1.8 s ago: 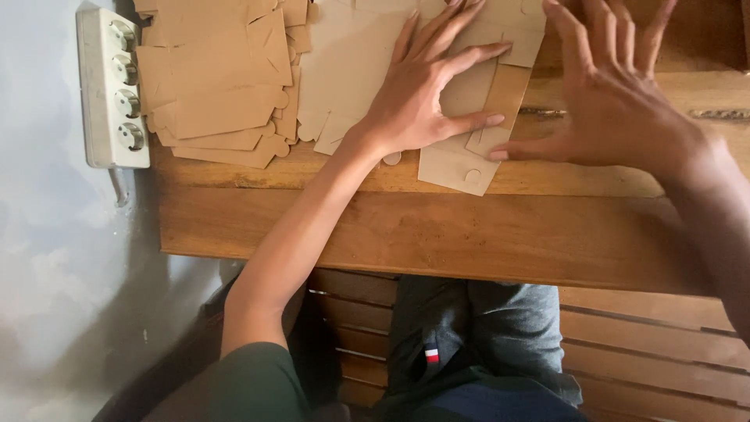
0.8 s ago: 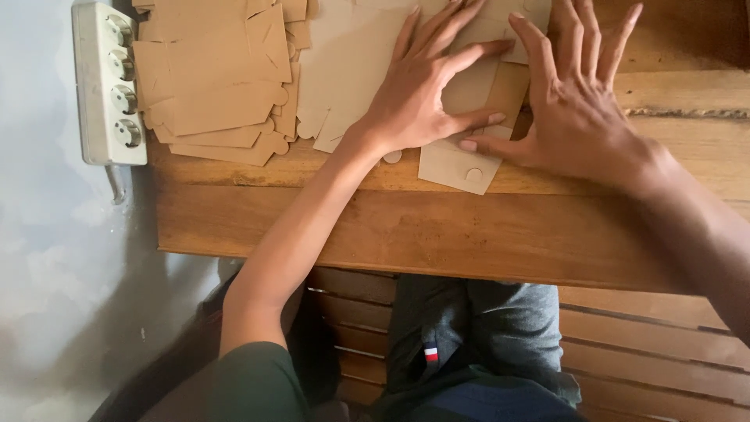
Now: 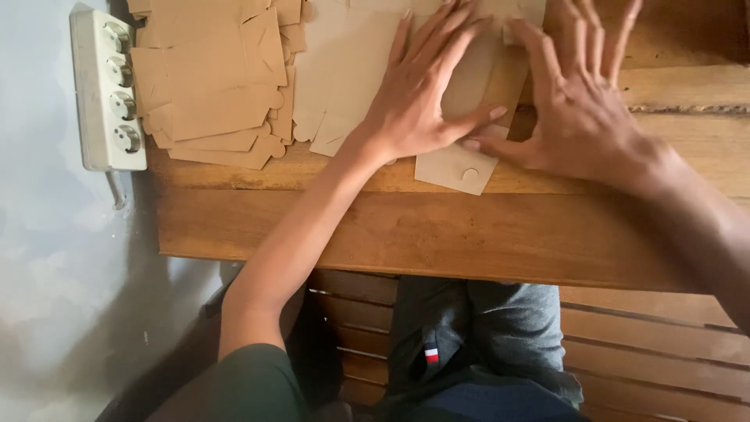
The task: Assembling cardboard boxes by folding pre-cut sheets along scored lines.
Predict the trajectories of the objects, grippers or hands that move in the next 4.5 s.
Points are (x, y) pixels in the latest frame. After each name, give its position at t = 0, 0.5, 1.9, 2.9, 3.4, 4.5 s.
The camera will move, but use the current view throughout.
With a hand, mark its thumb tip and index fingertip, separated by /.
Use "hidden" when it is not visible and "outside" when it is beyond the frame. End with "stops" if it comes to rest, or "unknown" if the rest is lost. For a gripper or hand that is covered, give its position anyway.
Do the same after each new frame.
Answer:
pre-cut cardboard box sheet: (418, 80) (421, 84) (436, 90) (437, 88) (450, 94) (458, 96)
left hand: (506, 112)/(485, 16) (530, 134)/(495, 60) (513, 146)/(534, 107) (472, 135)/(461, 42) (479, 146)/(488, 51) (494, 155)/(501, 52)
right hand: (468, 150)/(513, 18) (551, 56)/(565, 78) (576, 59)/(549, 47) (633, 46)/(585, 44) (583, 47)/(581, 27) (565, 67)/(594, 30)

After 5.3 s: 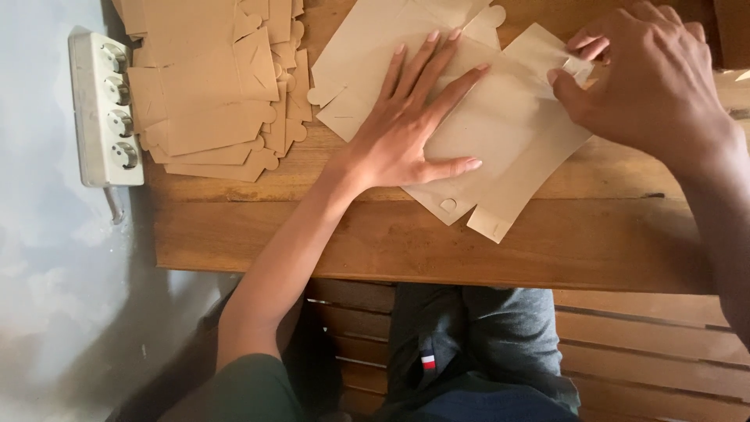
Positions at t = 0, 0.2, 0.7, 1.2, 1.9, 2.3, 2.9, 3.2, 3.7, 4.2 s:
pre-cut cardboard box sheet: (445, 105) (446, 106) (443, 107) (438, 106) (427, 112) (424, 112) (424, 110) (426, 114) (425, 111) (418, 103)
left hand: (482, 163)/(484, 67) (480, 162)/(485, 66) (480, 162)/(485, 67) (486, 145)/(491, 63) (495, 150)/(479, 54) (497, 152)/(464, 48) (499, 158)/(476, 55) (495, 157)/(475, 53) (492, 159)/(477, 56) (481, 179)/(468, 50)
right hand: (557, 74)/(573, 54) (558, 75)/(575, 51) (539, 98)/(533, 91) (525, 108)/(518, 91) (530, 158)/(563, 118) (507, 139)/(607, 66) (481, 66)/outside (496, 111)/(590, 39) (517, 170)/(605, 102) (493, 170)/(546, 7)

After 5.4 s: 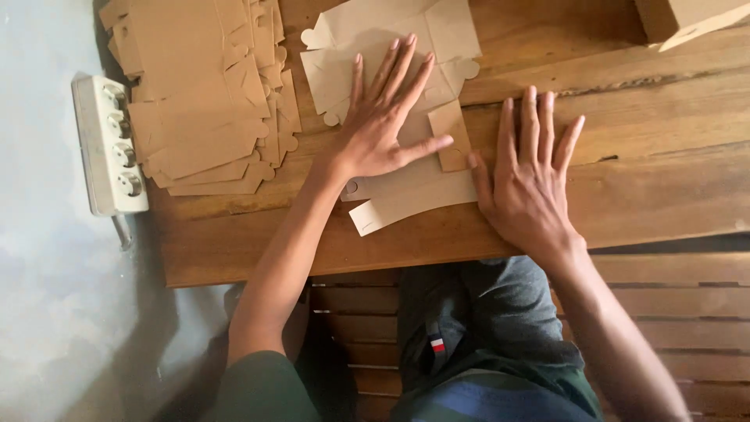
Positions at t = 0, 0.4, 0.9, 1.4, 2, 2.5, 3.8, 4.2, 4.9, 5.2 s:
right hand: (471, 156)/(509, 99) (470, 137)/(508, 81) (454, 98)/(492, 39) (469, 148)/(509, 88) (448, 83)/(488, 19) (465, 150)/(498, 89) (457, 136)/(505, 65) (469, 168)/(516, 103) (443, 85)/(493, 18) (455, 116)/(501, 49)

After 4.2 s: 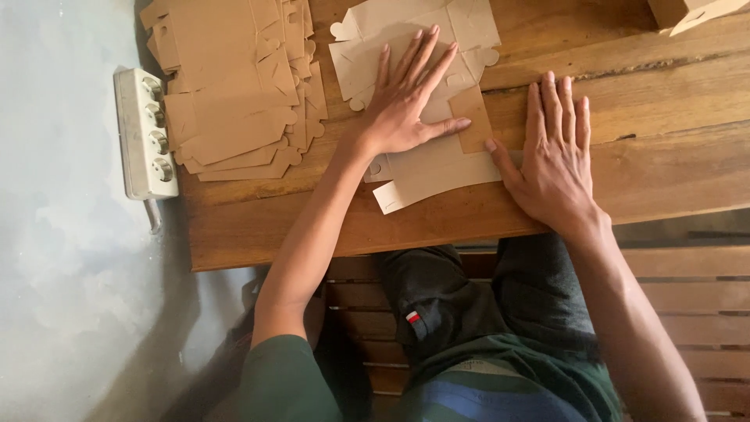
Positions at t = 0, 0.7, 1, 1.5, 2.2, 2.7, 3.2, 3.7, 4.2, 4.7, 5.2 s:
left hand: (467, 124)/(453, 44) (468, 126)/(454, 44) (468, 126)/(453, 43) (422, 94)/(411, 57) (367, 166)/(364, 139) (389, 167)/(381, 139) (385, 150)/(368, 113) (389, 155)/(340, 130) (373, 104)/(313, 92) (384, 139)/(328, 120) (398, 171)/(339, 146)
right hand: (490, 144)/(535, 81) (465, 69)/(510, 7) (476, 97)/(518, 34) (482, 128)/(518, 70) (410, 162)/(419, 102) (418, 166)/(393, 130) (420, 167)/(398, 133) (408, 172)/(395, 131) (408, 169)/(393, 129) (407, 170)/(401, 127) (415, 183)/(405, 142)

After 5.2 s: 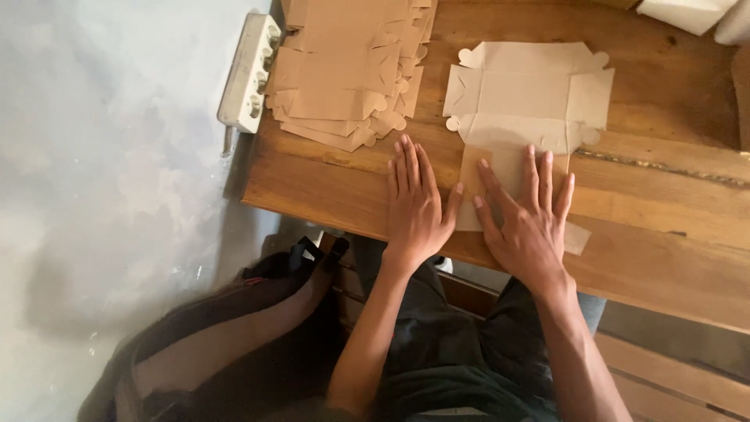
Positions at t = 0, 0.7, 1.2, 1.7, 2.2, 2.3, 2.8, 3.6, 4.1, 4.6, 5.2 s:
left hand: (463, 186)/(419, 146) (478, 147)/(434, 115) (475, 186)/(432, 147) (472, 187)/(426, 151) (477, 140)/(428, 110) (478, 141)/(429, 110) (478, 187)/(437, 148) (473, 167)/(431, 133) (475, 154)/(439, 119) (470, 191)/(440, 152) (467, 162)/(448, 112)
right hand: (475, 201)/(480, 163) (477, 202)/(486, 167) (481, 202)/(492, 165) (483, 202)/(496, 166) (484, 203)/(495, 167) (483, 203)/(495, 168) (483, 204)/(495, 166) (484, 205)/(495, 168) (483, 205)/(495, 167) (482, 205)/(494, 166) (527, 206)/(513, 185)

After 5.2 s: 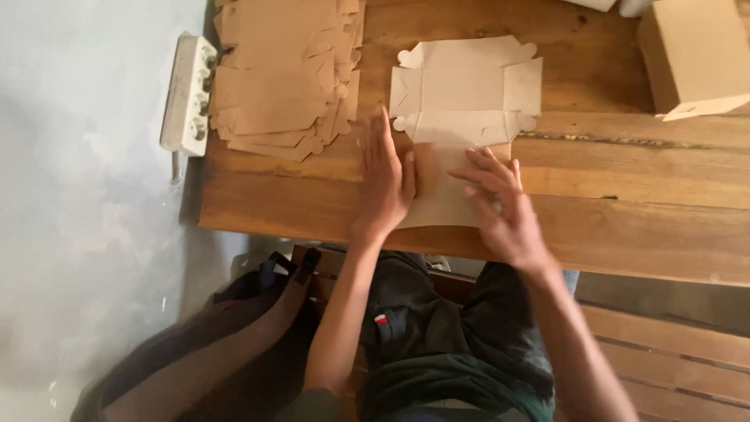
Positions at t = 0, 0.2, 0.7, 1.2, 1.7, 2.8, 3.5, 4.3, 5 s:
pre-cut cardboard box sheet: (463, 131) (461, 131) (459, 173) (454, 190) (462, 191) (457, 195) (464, 190) stops
left hand: (409, 156)/(382, 110) (408, 184)/(446, 151) (411, 207)/(406, 205) (357, 151)/(353, 151) (476, 199)/(472, 147) (480, 163)/(489, 128) (479, 153)/(479, 101) (482, 149)/(462, 85) (479, 139)/(461, 81)
right hand: (467, 190)/(451, 172) (524, 175)/(482, 186) (549, 197)/(544, 199) (582, 124)/(584, 109) (544, 107)/(527, 122) (492, 162)/(559, 125) (491, 98)/(560, 63) (504, 172)/(544, 124) (495, 130)/(534, 94)

